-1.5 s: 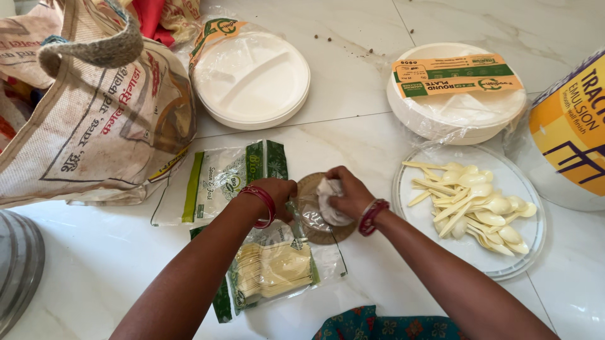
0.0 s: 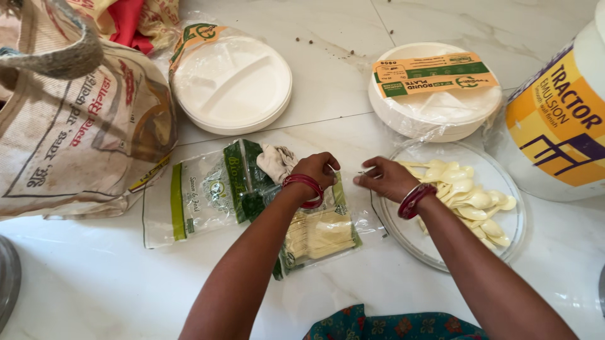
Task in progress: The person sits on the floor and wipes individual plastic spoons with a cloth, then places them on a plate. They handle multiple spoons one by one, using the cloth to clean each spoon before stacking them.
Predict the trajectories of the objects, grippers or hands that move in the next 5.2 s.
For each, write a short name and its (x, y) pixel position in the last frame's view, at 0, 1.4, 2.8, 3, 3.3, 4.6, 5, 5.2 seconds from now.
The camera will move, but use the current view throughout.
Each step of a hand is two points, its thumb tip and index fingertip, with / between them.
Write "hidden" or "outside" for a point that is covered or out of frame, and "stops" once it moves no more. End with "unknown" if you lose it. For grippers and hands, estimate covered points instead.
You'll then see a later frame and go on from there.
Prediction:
plastic packet of forks: (317, 227) (306, 224) (300, 221) (299, 222) (296, 224) (293, 220) (297, 217) (293, 214)
left hand: (335, 181)/(335, 170) (277, 197)/(272, 192) (275, 180)/(275, 180) (275, 180)/(275, 180) (271, 181)/(272, 181) (267, 180)/(265, 172) (293, 176)/(282, 175) (284, 177)/(275, 177)
right hand: (356, 179)/(366, 167) (341, 204)/(341, 201) (337, 246)/(326, 201) (337, 244)/(322, 205) (334, 244)/(321, 202) (333, 207)/(327, 201) (330, 192)/(311, 181) (334, 196)/(310, 180)

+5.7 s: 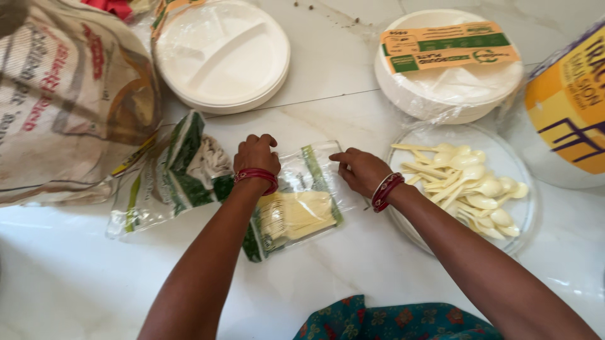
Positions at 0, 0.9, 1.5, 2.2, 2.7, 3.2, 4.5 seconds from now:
cream plastic spoon: hidden (447, 154) (473, 112) (443, 104) (447, 110) (432, 128) (460, 104)
left hand: (274, 155)/(273, 146) (410, 157)/(413, 152) (457, 129)/(457, 121) (424, 122)/(425, 114) (431, 125)/(430, 118) (421, 136)/(421, 137) (457, 100)/(460, 99)
right hand: (343, 170)/(333, 159) (482, 147)/(484, 143) (477, 116)/(482, 104) (451, 106)/(470, 94) (471, 107)/(486, 111) (480, 180)/(492, 180) (505, 51)/(508, 52)

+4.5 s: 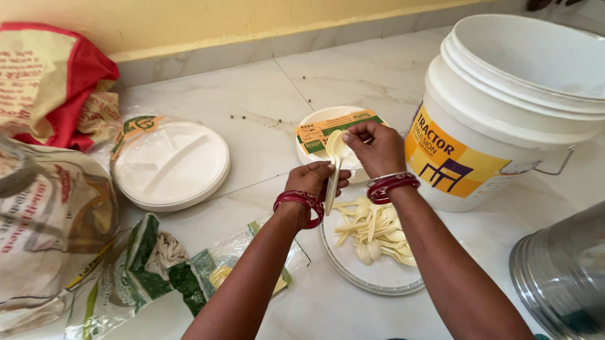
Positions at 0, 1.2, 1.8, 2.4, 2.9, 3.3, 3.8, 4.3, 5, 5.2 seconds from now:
cream plastic spoon: (334, 168) (327, 128) (325, 182) (322, 187) (301, 165) (285, 157) (288, 158) (291, 163) (300, 180) (301, 179)
cream plastic spoon: (337, 166) (328, 126) (325, 182) (322, 187) (301, 165) (285, 157) (288, 158) (291, 163) (300, 180) (301, 179)
cream plastic spoon: hidden hidden hidden (374, 197) (325, 150) (293, 158) (291, 158) (291, 163) (300, 180) (301, 179)
left hand: (330, 166)/(335, 165) (331, 118)/(335, 132) (327, 180)/(330, 187) (322, 188)/(325, 193) (302, 165)/(305, 168) (285, 158)/(290, 159) (286, 162)/(292, 161) (291, 164)/(298, 166) (301, 181)/(305, 184) (302, 181)/(306, 185)
right hand: (344, 134)/(349, 134) (332, 88)/(333, 86) (359, 208)/(368, 214) (376, 205)/(380, 211) (332, 165)/(325, 166) (300, 168)/(299, 166) (296, 170)/(299, 167) (300, 176)/(301, 173) (362, 231)/(354, 223) (360, 228)/(358, 222)

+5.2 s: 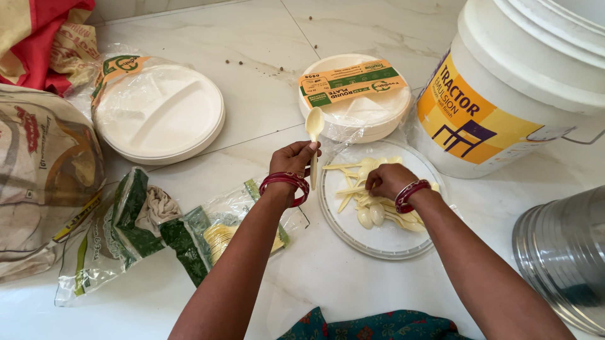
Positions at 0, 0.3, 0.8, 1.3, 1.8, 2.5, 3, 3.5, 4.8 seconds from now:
cream plastic spoon: (314, 142) (314, 145) (303, 131) (306, 128) (311, 125) (316, 123) (317, 122) (318, 126) (301, 194)
cream plastic spoon: (314, 142) (314, 145) (303, 131) (306, 128) (311, 125) (316, 123) (317, 122) (318, 126) (301, 194)
cream plastic spoon: (314, 142) (314, 145) (303, 131) (306, 128) (311, 125) (316, 123) (317, 122) (318, 126) (301, 194)
cream plastic spoon: hidden (395, 155) (328, 138) (315, 134) (329, 121) (321, 121) (320, 122) (318, 126) (301, 194)
left hand: (315, 144)/(318, 148) (313, 144)/(318, 147) (300, 128)/(309, 130) (301, 125)/(311, 127) (309, 124)/(318, 126) (314, 124)/(324, 127) (315, 126)/(321, 127) (315, 130)/(321, 130) (228, 187)/(229, 184)
right hand: (373, 195)/(370, 189) (393, 143)/(395, 139) (343, 154)/(339, 145) (337, 162)/(330, 152) (339, 140)/(333, 142) (330, 142)/(327, 147) (328, 138)/(329, 142) (321, 141)/(326, 142) (319, 201)/(324, 201)

